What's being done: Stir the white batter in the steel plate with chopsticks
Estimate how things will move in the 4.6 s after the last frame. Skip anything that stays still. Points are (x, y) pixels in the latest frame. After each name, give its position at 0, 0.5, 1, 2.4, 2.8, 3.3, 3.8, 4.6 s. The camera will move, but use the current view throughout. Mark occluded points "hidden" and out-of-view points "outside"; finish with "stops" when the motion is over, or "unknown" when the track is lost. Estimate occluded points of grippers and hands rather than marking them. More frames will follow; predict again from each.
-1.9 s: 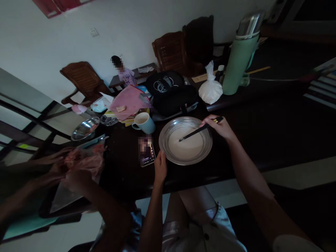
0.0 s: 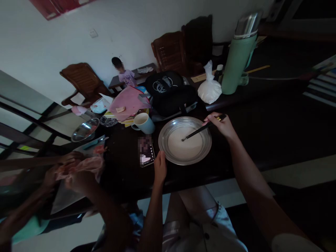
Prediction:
pair of black chopsticks: (203, 128) (205, 130) (203, 132) (198, 134) (201, 134) (199, 133) (200, 128) (198, 131)

